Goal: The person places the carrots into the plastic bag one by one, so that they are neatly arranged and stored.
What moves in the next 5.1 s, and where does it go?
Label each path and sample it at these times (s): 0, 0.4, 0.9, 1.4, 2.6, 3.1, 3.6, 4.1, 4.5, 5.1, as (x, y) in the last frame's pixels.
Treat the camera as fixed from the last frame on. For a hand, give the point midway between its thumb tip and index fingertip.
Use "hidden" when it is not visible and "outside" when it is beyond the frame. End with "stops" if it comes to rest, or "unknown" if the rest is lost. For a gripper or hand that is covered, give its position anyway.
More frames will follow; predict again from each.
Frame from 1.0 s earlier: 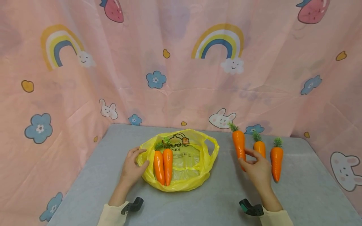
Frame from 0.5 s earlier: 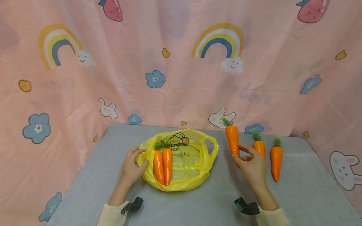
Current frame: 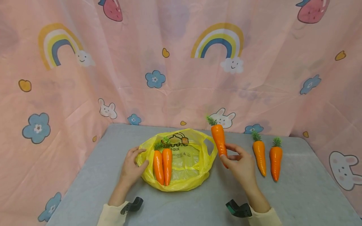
orange toy carrot: (219, 140) (204, 143) (192, 149) (185, 152) (180, 159) (179, 160) stops
right hand: (227, 150) (214, 154) (202, 158) (195, 160) (188, 164) (184, 166) (182, 170) (181, 170) (180, 169) (181, 167)

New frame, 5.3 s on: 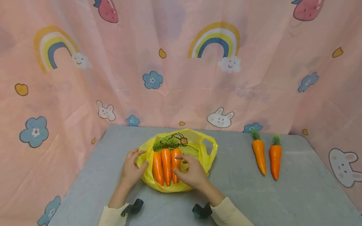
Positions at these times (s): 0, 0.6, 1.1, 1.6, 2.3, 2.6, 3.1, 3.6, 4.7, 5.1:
right hand: (181, 164) (194, 153) (214, 150) (229, 149) (243, 148) (251, 148) (258, 150) (261, 152) stops

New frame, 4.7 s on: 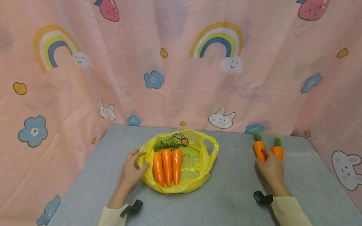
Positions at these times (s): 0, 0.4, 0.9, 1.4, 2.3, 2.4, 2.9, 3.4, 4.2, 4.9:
yellow-orange toy carrot: (260, 154) (260, 155) (260, 155) (259, 154) (252, 149) (251, 149) (246, 146) (239, 144) (216, 146) (196, 153)
right hand: (264, 155) (264, 155) (265, 155) (265, 154) (258, 149) (257, 148) (253, 147) (246, 145) (224, 146) (204, 153)

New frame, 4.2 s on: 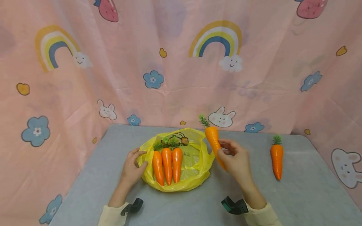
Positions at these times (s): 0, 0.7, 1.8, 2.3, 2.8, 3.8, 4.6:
yellow-orange toy carrot: (215, 144) (194, 151) (189, 155) (188, 158) (188, 159) stops
right hand: (223, 145) (203, 152) (195, 155) (194, 157) (193, 158) (190, 159) (190, 161)

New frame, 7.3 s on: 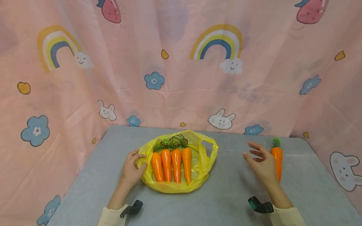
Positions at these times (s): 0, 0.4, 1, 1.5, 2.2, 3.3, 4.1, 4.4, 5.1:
orange toy carrot: (278, 161) (278, 161) (278, 161) (276, 159) (278, 160) (270, 153) (256, 149) (249, 148) (222, 147)
right hand: (250, 147) (265, 149) (275, 152) (280, 156) (282, 158) (274, 151) (260, 146) (252, 145) (226, 144)

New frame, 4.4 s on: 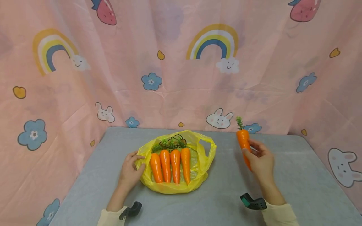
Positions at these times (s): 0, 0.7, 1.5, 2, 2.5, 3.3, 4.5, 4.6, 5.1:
orange toy carrot: (245, 146) (218, 146) (190, 147) (187, 148) (190, 153) (190, 157) (190, 160) stops
right hand: (250, 143) (224, 144) (197, 145) (194, 147) (197, 152) (195, 153) (195, 157) stops

